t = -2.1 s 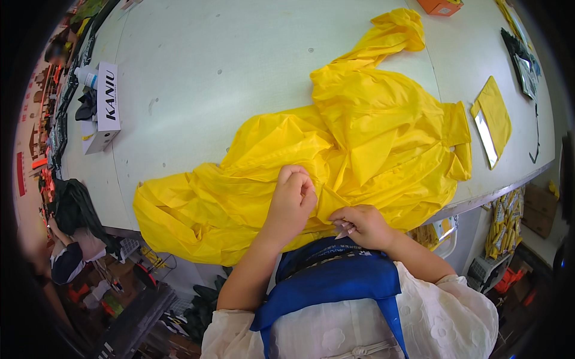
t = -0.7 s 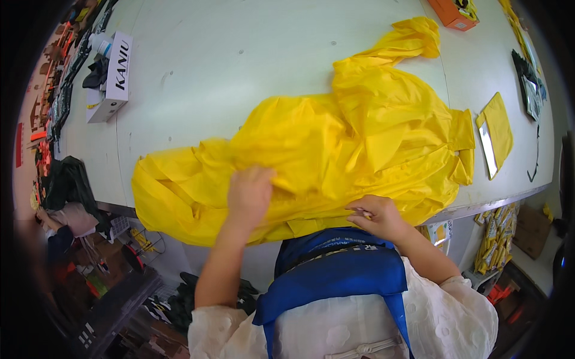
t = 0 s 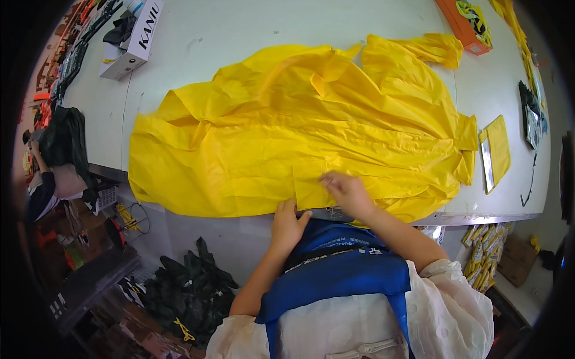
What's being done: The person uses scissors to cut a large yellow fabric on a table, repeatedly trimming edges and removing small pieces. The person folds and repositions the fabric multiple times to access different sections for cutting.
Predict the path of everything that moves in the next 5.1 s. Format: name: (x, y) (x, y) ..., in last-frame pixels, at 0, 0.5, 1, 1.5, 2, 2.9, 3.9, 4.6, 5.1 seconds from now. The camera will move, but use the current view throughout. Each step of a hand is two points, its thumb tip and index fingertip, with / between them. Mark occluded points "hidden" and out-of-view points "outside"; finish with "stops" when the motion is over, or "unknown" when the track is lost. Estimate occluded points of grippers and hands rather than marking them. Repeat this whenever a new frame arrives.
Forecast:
large yellow fabric garment: (310, 135) (309, 137) (325, 138) (328, 125) (324, 125) (289, 139) (333, 126) (316, 130) (316, 130)
small metal thread snips: (331, 181) (356, 156) (358, 164) (394, 173) (409, 163) (432, 145) (413, 157) (365, 179) (357, 188)
left hand: (308, 212)/(297, 205) (282, 200)/(286, 184) (309, 148)/(299, 148) (305, 145)/(295, 145) (300, 141)/(296, 138) (159, 225)/(160, 215) (336, 174)/(339, 176) (336, 193)/(319, 185) (337, 193)/(319, 184)
right hand: (324, 183)/(327, 183) (342, 178)/(345, 181) (359, 178)/(351, 157) (387, 179)/(384, 178) (394, 173)/(384, 170) (404, 151)/(413, 154) (393, 170)/(390, 167) (376, 191)/(363, 168) (370, 196)/(357, 177)

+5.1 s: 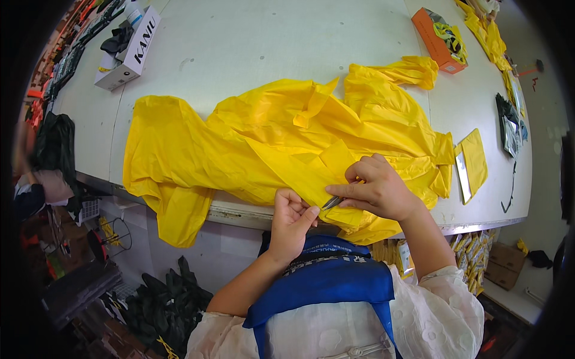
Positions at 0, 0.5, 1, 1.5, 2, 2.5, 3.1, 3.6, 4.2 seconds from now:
large yellow fabric garment: (296, 151) (296, 151) (279, 145) (257, 147) (206, 157) (289, 177) (123, 204) (60, 166) (284, 139)
small metal thread snips: (333, 202) (332, 204) (386, 179) (374, 233) hidden hidden (500, 267) (457, 252) (390, 226)
left hand: (316, 208)/(299, 200) (316, 208)/(300, 199) (303, 209)/(294, 194) (138, 181)/(129, 182) (107, 181)/(111, 175) (154, 152)/(156, 154) unknown
right hand: (346, 210)/(333, 192) (343, 211)/(333, 196) (371, 184)/(373, 163) (375, 220)/(362, 215) (445, 230)/(451, 212) (415, 242)/(416, 232) (513, 244)/(515, 232) unknown

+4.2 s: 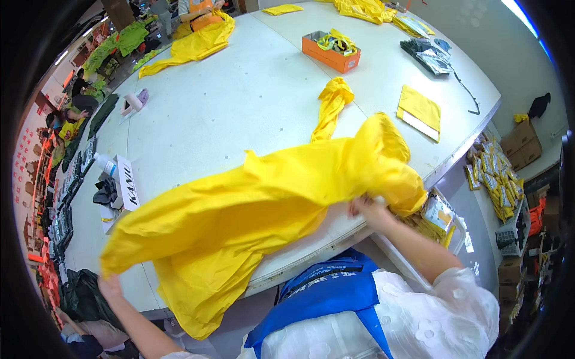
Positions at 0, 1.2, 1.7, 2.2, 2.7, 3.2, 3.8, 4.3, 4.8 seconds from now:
large yellow fabric garment: (270, 202) (293, 187) (288, 195) (286, 198) (281, 200) (285, 195) (281, 207) (277, 216) (259, 220)
small metal thread snips: (376, 200) (376, 141) (390, 220) (377, 186) (379, 185) (384, 184) (352, 168) (333, 159) (288, 177)
left hand: (100, 274)/(103, 268) (350, 228)/(345, 209) (338, 222)/(339, 221) (340, 225)/(321, 205) (324, 216)/(319, 202) (271, 230)/(268, 220) (142, 335)/(140, 327) (249, 206)/(236, 202) (307, 222)/(305, 210)
right hand: (355, 199)/(347, 201) (363, 134)/(354, 131) (380, 229)/(373, 215) (370, 193)/(365, 194) (372, 193)/(364, 194) (380, 186)/(369, 176) (371, 181)/(362, 176) (335, 162)/(334, 158) (282, 191)/(290, 189)

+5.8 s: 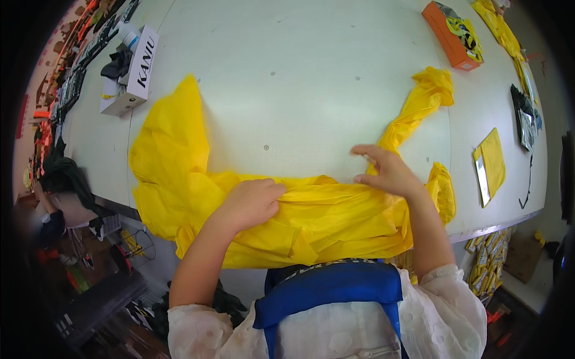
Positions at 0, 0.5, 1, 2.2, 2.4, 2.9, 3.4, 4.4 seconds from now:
large yellow fabric garment: (292, 214) (294, 188) (283, 186) (285, 192) (288, 193) (320, 194) (339, 208) (236, 171)
small metal thread snips: (371, 161) (481, 131) (343, 184) (381, 215) (377, 224) (335, 240) (320, 163) (303, 92)
left hand: (272, 203)/(277, 194) (233, 264)/(237, 267) (311, 211)/(303, 197) (317, 222)/(310, 217) (306, 225)/(304, 225) (320, 246)/(319, 247) (380, 278)/(391, 236) (253, 163)/(260, 162)
right hand: (362, 178)/(359, 163) (473, 131)/(476, 127) (346, 185)/(341, 165) (361, 219)/(370, 216) (361, 226)/(366, 223) (315, 257)/(313, 223) (364, 249)/(371, 241) (303, 97)/(308, 86)

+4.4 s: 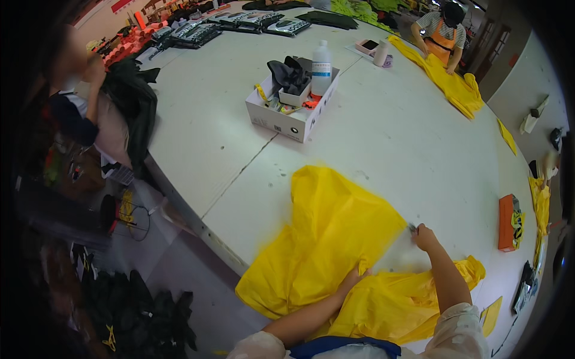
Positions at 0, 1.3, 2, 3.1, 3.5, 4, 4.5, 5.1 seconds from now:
large yellow fabric garment: (346, 265) (354, 227) (356, 231) (347, 223) (342, 224) (404, 284) (426, 307) (418, 306)
small metal thread snips: (413, 229) hidden hidden hidden hidden (396, 190) stops
left hand: (370, 269)/(370, 269) (373, 244)/(376, 249) (377, 243)/(377, 247) (373, 230)/(380, 236) (388, 237)/(388, 228) (430, 301)/(426, 268) (435, 317)/(430, 309) (431, 328)/(428, 318)
right hand: (413, 233)/(418, 226) (315, 111)/(312, 110) (320, 123)/(322, 124) (321, 100)/(323, 98) (384, 168)/(386, 167) (434, 279)/(433, 274) (439, 328)/(445, 317) (458, 300)/(450, 305)

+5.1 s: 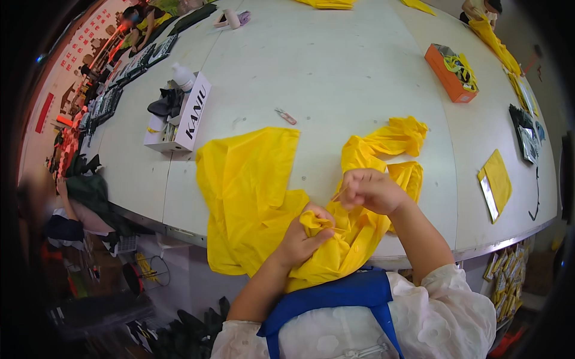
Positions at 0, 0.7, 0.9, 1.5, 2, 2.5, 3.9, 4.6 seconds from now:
large yellow fabric garment: (292, 211) (287, 212) (288, 214) (288, 217) (297, 220) (286, 222) (268, 225) (269, 219)
left hand: (333, 231)/(326, 220) (328, 218)/(323, 200) (328, 215)/(321, 201) (332, 226)/(323, 223) (258, 222)/(246, 195) (352, 248)/(349, 209) (337, 237)/(340, 227) (299, 234)/(309, 215)
right hand: (345, 187)/(340, 197) (345, 218)/(344, 218) (345, 222)/(338, 218) (339, 214)/(341, 206) (345, 206)/(348, 204) (339, 246)/(337, 241) (340, 235)/(337, 222) (340, 223)/(340, 216)

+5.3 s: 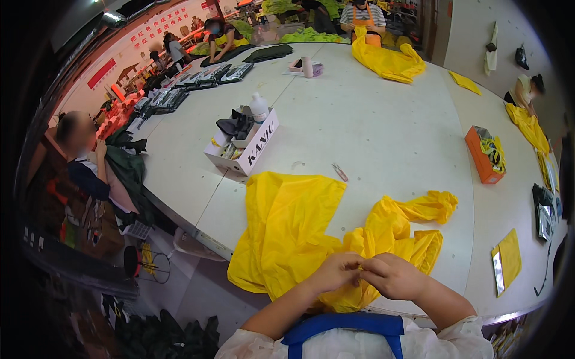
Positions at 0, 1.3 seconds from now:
large yellow fabric garment: (323, 247) (344, 247)
left hand: (360, 273)/(368, 260) (331, 275)/(327, 255)
right hand: (370, 282)/(364, 278) (411, 237)/(435, 211)

